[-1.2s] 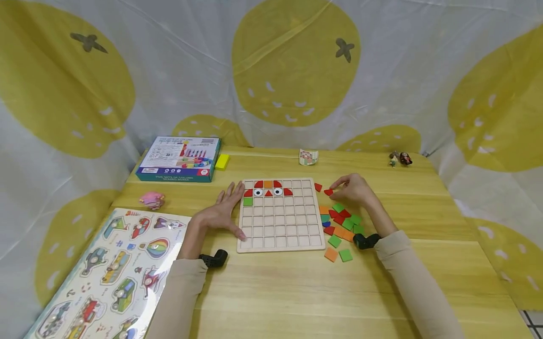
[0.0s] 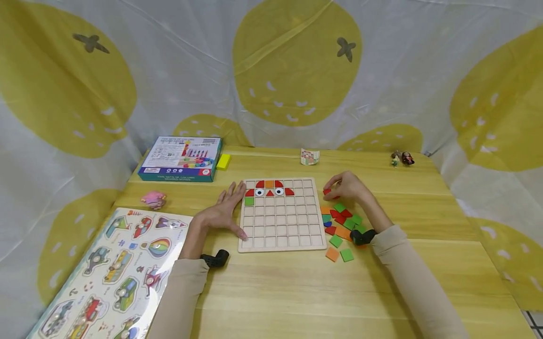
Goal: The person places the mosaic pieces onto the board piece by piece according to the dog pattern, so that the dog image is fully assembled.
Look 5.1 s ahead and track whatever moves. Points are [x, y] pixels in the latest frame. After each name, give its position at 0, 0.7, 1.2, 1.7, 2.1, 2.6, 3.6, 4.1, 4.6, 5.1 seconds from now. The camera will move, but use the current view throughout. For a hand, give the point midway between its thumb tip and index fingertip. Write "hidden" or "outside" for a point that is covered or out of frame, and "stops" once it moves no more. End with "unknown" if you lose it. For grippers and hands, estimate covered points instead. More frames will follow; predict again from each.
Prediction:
red quarter-circle tile: [327, 191] [281, 202] [249, 209] [247, 209] [253, 207] stops
red quarter-circle tile: [334, 196] [334, 196] [334, 196] [334, 196] [334, 196] [334, 196] [333, 196] [334, 197] [334, 194] [286, 196]
right hand: [321, 194] [275, 204] [242, 213] [241, 211] [274, 197] [335, 196] [328, 198] [330, 198] [331, 196] [283, 199]

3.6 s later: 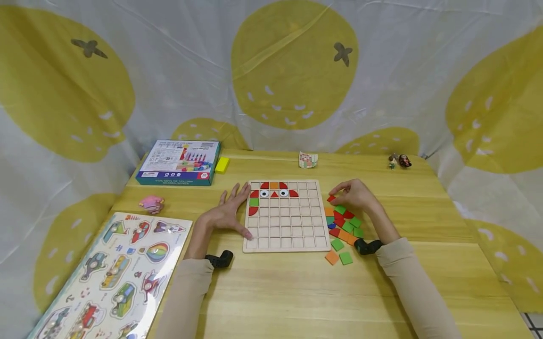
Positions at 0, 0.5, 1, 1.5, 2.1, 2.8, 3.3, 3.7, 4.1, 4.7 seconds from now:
red quarter-circle tile: [332, 199] [332, 199] [332, 196] [284, 198] [264, 203] stops
red quarter-circle tile: [349, 215] [349, 215] [349, 215] [349, 215] [349, 215] [349, 215] [349, 215] [350, 211] [352, 209] [333, 200]
right hand: [326, 201] [328, 201] [329, 198] [282, 201] [261, 209] [259, 203] [303, 195] [342, 211] [347, 212] [329, 205]

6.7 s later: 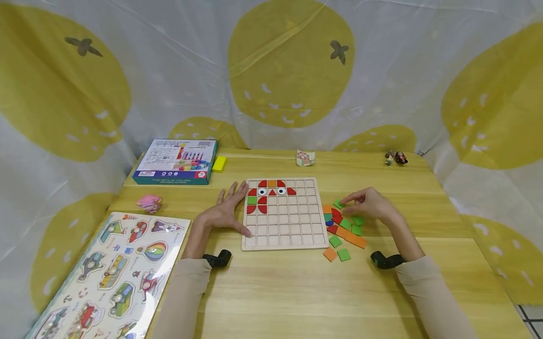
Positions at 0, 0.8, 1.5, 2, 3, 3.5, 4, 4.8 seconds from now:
red quarter-circle tile: [335, 213] [338, 201] [282, 198] stops
red quarter-circle tile: [337, 218] [337, 218] [337, 218] [337, 218] [337, 218] [341, 205] [339, 204] [283, 208]
right hand: [338, 209] [330, 204] [275, 201] [275, 200] [333, 219] [340, 212] [334, 206] [278, 208]

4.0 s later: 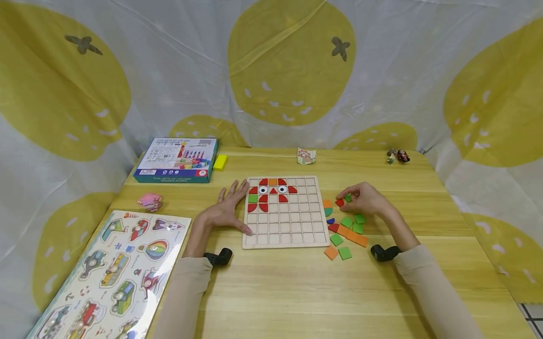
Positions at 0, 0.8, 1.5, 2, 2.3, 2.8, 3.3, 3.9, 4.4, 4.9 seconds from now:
red quarter-circle tile: [340, 202] [284, 207] stops
orange square tile: [343, 230] [343, 230] [343, 230] [343, 229] [342, 224] [342, 218] [281, 209] [273, 207] stops
right hand: [335, 204] [278, 207] [294, 203] [338, 228] [335, 226] [336, 221] [274, 212] [266, 209] [302, 192] [347, 199]

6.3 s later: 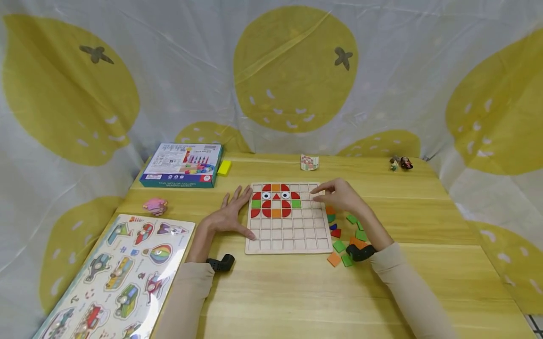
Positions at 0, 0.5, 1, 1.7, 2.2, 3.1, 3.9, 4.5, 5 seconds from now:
red quarter-circle tile: [336, 233] [336, 234] [341, 216] [340, 210] [338, 209] [296, 211] stops
green square tile: [352, 218] [352, 218] [352, 218] [352, 218] [352, 218] [352, 218] [356, 215] [326, 206] [277, 221]
right hand: [308, 198] [334, 231] [336, 220] [337, 208] [333, 212] [293, 213] [348, 214] [321, 210] [271, 223]

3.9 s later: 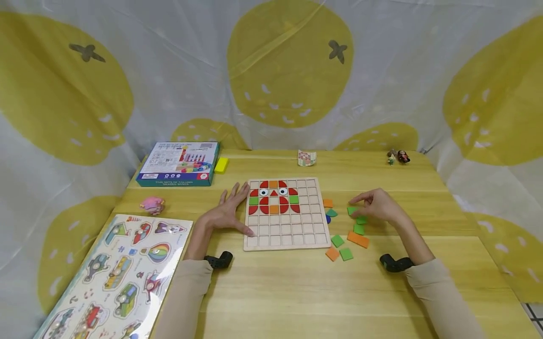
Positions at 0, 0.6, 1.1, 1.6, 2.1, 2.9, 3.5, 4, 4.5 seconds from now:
green square tile: [352, 210] [323, 202] [273, 217] stops
green square tile: [361, 220] [361, 220] [361, 220] [361, 220] [360, 220] [308, 224] [275, 228] stops
right hand: [345, 210] [318, 205] [268, 220] [270, 220] [351, 216] [306, 225] [272, 231] [278, 228] [347, 229]

